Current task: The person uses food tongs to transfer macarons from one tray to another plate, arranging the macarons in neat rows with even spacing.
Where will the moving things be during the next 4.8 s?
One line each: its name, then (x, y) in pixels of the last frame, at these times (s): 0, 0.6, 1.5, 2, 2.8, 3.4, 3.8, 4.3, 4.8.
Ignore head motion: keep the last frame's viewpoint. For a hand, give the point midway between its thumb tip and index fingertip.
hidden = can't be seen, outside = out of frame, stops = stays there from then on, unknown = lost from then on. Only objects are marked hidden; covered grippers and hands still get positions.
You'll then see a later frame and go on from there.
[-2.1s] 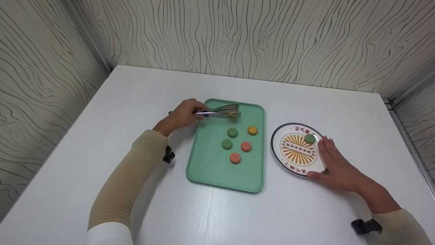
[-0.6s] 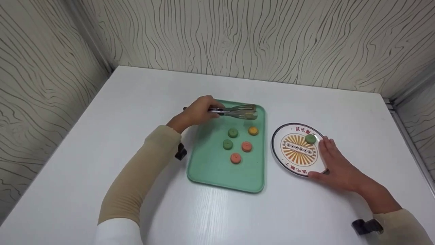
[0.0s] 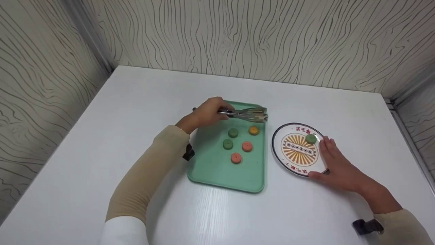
metal tongs: (238, 114) (248, 117) (263, 121) (270, 122) (278, 125) stops
yellow macaron: (260, 116) (269, 120) (284, 125) (291, 127) (298, 130) (299, 134) stops
left hand: (237, 120) (246, 123) (261, 127) (267, 127) (275, 130) (277, 133) stops

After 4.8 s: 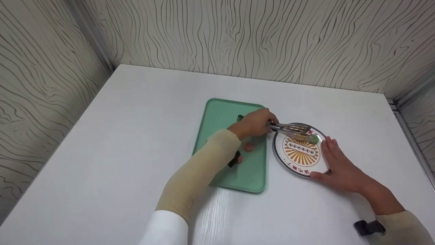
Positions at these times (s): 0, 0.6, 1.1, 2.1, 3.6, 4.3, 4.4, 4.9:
metal tongs: (281, 127) (281, 127) (281, 126) (280, 121) (266, 118) (253, 116) (252, 116) (245, 117)
left hand: (279, 134) (279, 134) (280, 132) (278, 127) (264, 124) (252, 122) (251, 122) (245, 123)

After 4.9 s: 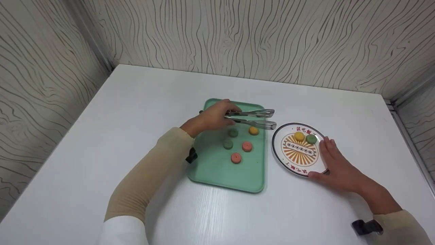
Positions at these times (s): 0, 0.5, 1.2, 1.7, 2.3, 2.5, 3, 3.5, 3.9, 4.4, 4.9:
metal tongs: (244, 117) (236, 118) (226, 120) (221, 120) (215, 121) (214, 122) (213, 123) (214, 124) stops
left hand: (243, 124) (236, 125) (225, 126) (220, 127) (215, 128) (214, 129) (212, 130) (213, 131) stops

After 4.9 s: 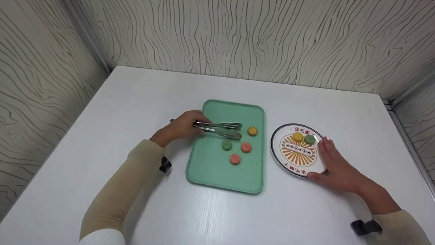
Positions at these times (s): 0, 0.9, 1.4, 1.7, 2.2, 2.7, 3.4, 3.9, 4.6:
metal tongs: (213, 128) (214, 128) (214, 128) (214, 128) (214, 127) (215, 124) (220, 122) (224, 119) (234, 117)
green macaron: (232, 133) (233, 133) (233, 133) (233, 133) (234, 131) (235, 128) (240, 125) (245, 123) (254, 120)
left hand: (213, 135) (214, 135) (214, 134) (214, 134) (213, 134) (214, 132) (219, 128) (223, 125) (233, 123)

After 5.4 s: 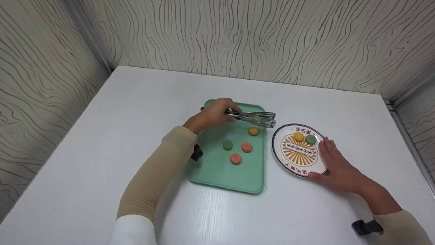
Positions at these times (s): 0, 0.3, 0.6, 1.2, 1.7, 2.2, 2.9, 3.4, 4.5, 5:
metal tongs: (245, 116) (251, 118) (255, 118) (261, 120) (265, 123) (268, 125) stops
green macaron: (266, 120) (271, 122) (275, 122) (282, 126) (286, 129) (288, 132) stops
left hand: (243, 122) (249, 123) (253, 124) (259, 126) (264, 129) (266, 130) (267, 132) (268, 131) stops

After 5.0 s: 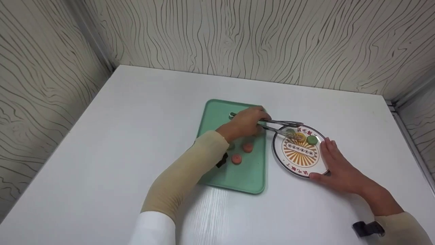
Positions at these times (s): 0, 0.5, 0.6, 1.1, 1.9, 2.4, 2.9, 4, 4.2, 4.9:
metal tongs: (271, 125) (271, 123) (270, 122) (266, 119) (254, 119) (245, 119) (238, 119) (223, 122) (219, 124) (210, 129)
left hand: (271, 131) (270, 128) (269, 127) (265, 125) (253, 126) (246, 125) (238, 125) (222, 128) (218, 130) (210, 136)

